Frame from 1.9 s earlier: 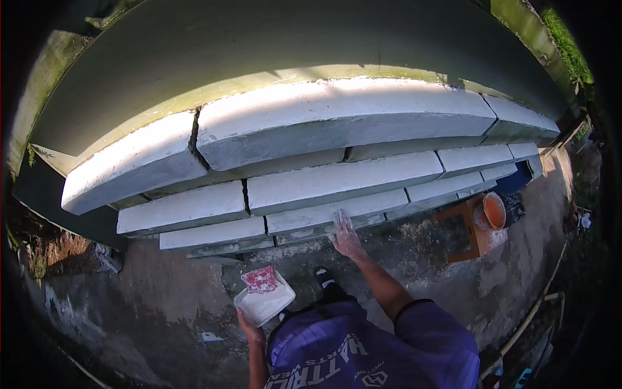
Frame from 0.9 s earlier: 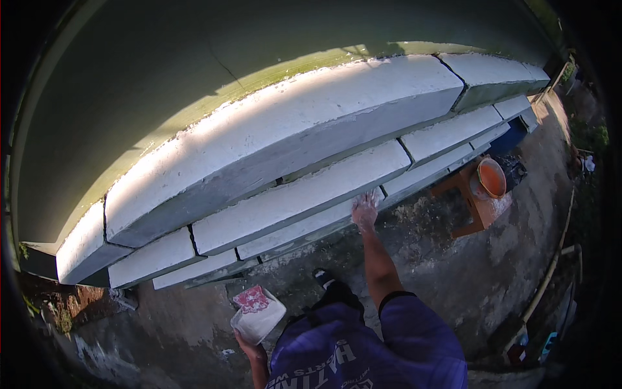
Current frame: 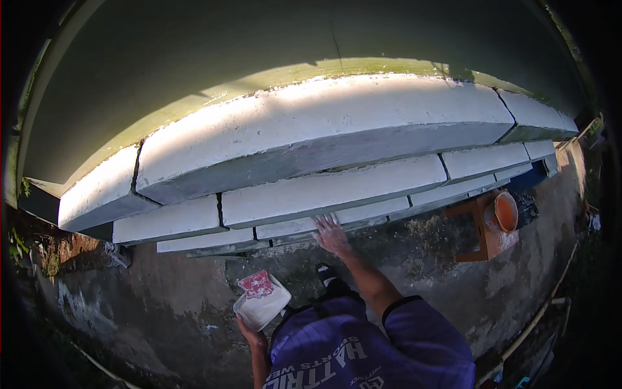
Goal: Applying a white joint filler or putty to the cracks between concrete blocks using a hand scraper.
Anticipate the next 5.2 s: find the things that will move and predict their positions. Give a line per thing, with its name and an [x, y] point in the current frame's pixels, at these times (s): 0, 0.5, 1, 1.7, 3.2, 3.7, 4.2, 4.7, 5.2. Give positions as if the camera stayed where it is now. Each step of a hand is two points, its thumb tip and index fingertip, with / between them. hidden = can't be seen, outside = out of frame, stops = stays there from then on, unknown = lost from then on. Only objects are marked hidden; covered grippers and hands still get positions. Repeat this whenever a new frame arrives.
white plastic putty tray: [262, 302] [257, 297] [258, 296] [258, 298] [269, 280] [280, 277] [266, 284] [262, 295] [249, 303]
red hand scraper: [257, 286] [251, 281] [252, 278] [251, 282] [262, 265] [279, 256] [263, 283] [255, 282] [279, 269]
left hand: [236, 316]/[243, 305] [232, 312]/[240, 301] [231, 309]/[240, 296] [232, 314]/[240, 302] [243, 298]/[252, 286] [250, 292]/[254, 287] [241, 294]/[244, 290] [233, 303]/[239, 296] [223, 316]/[228, 308]
right hand: [314, 234]/[317, 216] [409, 232]/[420, 234] [395, 213]/[411, 211] [321, 234]/[321, 217] [417, 212]/[431, 219] [285, 252]/[281, 235] [266, 276]/[261, 269] [258, 274]/[254, 269] [292, 277]/[289, 267]

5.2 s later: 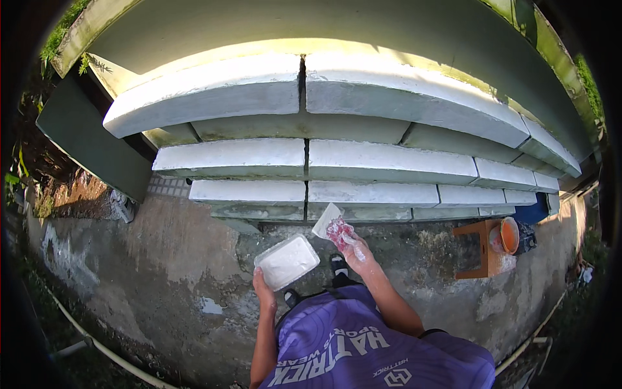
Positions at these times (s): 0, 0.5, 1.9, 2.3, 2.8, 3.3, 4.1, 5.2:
white plastic putty tray: [287, 262] [270, 272] [267, 285] [268, 286] [274, 282] [278, 284] [284, 278] [281, 289]
red hand scraper: [333, 227] [364, 200] [331, 194] [352, 194] [350, 192] [353, 210] [354, 194] [322, 210]
left hand: [257, 271]/[261, 266] [244, 286]/[252, 276] [245, 302]/[251, 292] [246, 305]/[251, 294] [250, 298]/[256, 288] [253, 301]/[259, 290] [259, 294]/[266, 284] [261, 311]/[265, 301]
right hand: [345, 235]/[342, 227] [366, 206]/[371, 198] [326, 208]/[322, 198] [345, 206]/[342, 194] [344, 204]/[341, 192] [352, 220]/[348, 207] [348, 204]/[345, 194] [320, 221]/[312, 210]

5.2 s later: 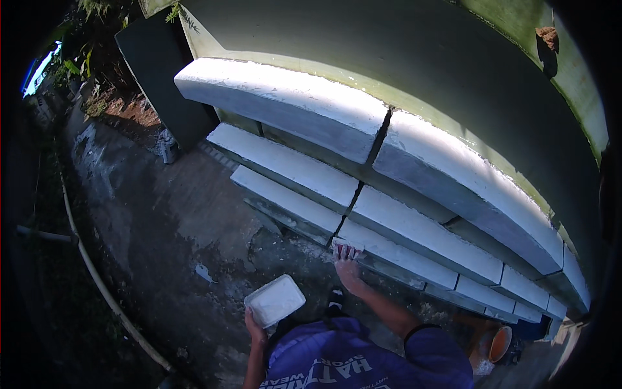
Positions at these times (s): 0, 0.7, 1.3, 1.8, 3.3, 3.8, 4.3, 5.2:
white plastic putty tray: [274, 301] [269, 300] [269, 294] [262, 290] [285, 286] [293, 286] [284, 293] [281, 272]
red hand scraper: [347, 249] [347, 250] [363, 242] [356, 238] [384, 268] [378, 260] [364, 250] [338, 252]
left hand: [245, 310]/[254, 303] [242, 309]/[251, 301] [240, 300]/[250, 293] [235, 298]/[243, 290] [256, 293]/[264, 285] [264, 295]/[274, 286] [255, 305]/[264, 294] [248, 277]/[257, 272]
right hand: [340, 257]/[339, 245] [342, 258]/[340, 247] [354, 248]/[354, 237] [345, 249]/[345, 237] [378, 278]/[378, 264] [374, 267]/[371, 253] [356, 258]/[355, 245] [343, 259]/[346, 251]

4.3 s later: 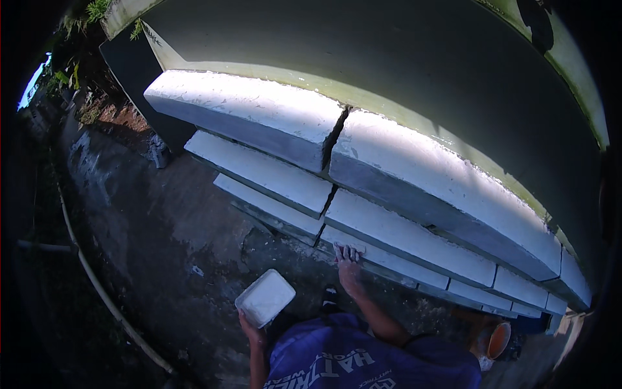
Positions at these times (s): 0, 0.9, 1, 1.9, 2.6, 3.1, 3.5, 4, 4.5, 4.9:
white plastic putty tray: [265, 298] [264, 277] [265, 276] [279, 278] [298, 283] [307, 284] [296, 286] [290, 290] [288, 291] [262, 286]
red hand scraper: [348, 251] [314, 258] [310, 259] [275, 284] [298, 275] [306, 277] [308, 267] [293, 288] [318, 271] [378, 277]
left hand: [237, 311]/[247, 299] [232, 283]/[241, 277] [232, 280]/[241, 275] [242, 274]/[252, 265] [264, 275]/[268, 267] [271, 277]/[274, 271] [263, 278]/[268, 272] [254, 282]/[259, 275] [257, 281]/[262, 275] [233, 285]/[239, 279]
right hand: [340, 260]/[338, 247] [320, 264]/[323, 256] [316, 264]/[320, 257] [289, 298]/[287, 287] [314, 278]/[298, 262] [320, 277]/[305, 262] [318, 263]/[319, 242] [308, 290]/[298, 277] [329, 269]/[329, 255] [381, 282]/[385, 276]

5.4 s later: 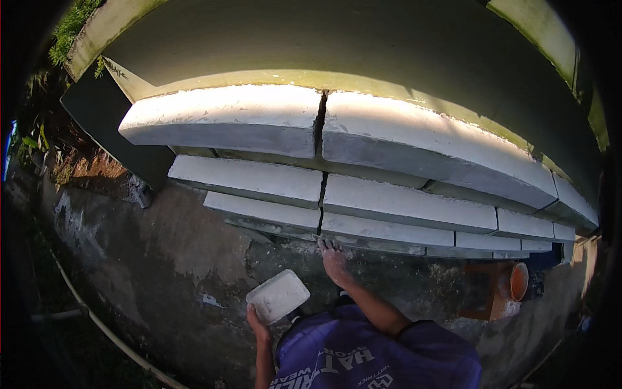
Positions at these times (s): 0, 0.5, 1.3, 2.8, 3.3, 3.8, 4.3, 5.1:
white plastic putty tray: [278, 297] [279, 301] hidden [281, 300] [274, 299] [265, 301] [262, 304] [281, 299]
red hand scraper: [328, 244] [348, 239] [367, 224] [330, 238] [334, 244] [339, 254] [362, 240] [359, 232]
right hand: [328, 251]/[326, 237] [341, 249]/[341, 234] [357, 236]/[354, 223] [332, 244]/[325, 237] [337, 249]/[331, 241] [342, 257]/[335, 246] [360, 248]/[355, 238] [356, 244]/[349, 232]

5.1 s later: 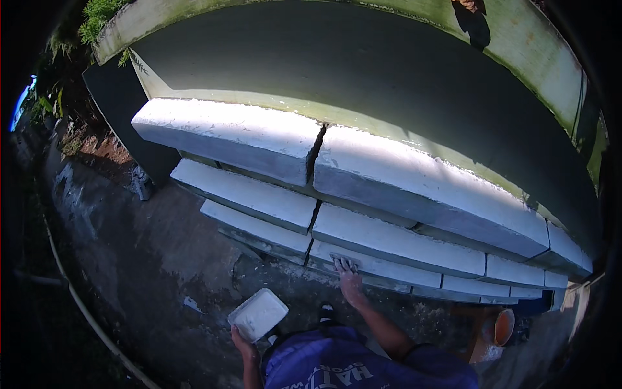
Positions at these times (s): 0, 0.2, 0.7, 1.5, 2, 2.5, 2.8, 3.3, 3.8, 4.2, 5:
white plastic putty tray: [258, 315] [265, 315] [266, 320] [269, 307] [294, 309] [298, 319] [297, 318] [296, 317] [288, 311] [285, 310] [231, 312]
red hand scraper: [345, 263] [350, 259] [337, 254] [326, 272] [301, 302] [300, 309] [297, 312] [301, 303] [306, 292] [309, 288] [345, 256]
left hand: [231, 327]/[239, 318] [238, 325]/[247, 317] [239, 334]/[246, 325] [240, 312]/[249, 306] [265, 303]/[273, 297] [268, 308]/[276, 304] unknown
right hand: [340, 274]/[335, 261] [341, 268]/[338, 255] [331, 263]/[328, 254] [334, 280]/[332, 271] [311, 308]/[302, 294] [312, 311]/[300, 294] [309, 314]/[295, 298] [310, 300]/[307, 284] [318, 288]/[323, 281] [319, 285]/[318, 279] [352, 256]/[357, 251]

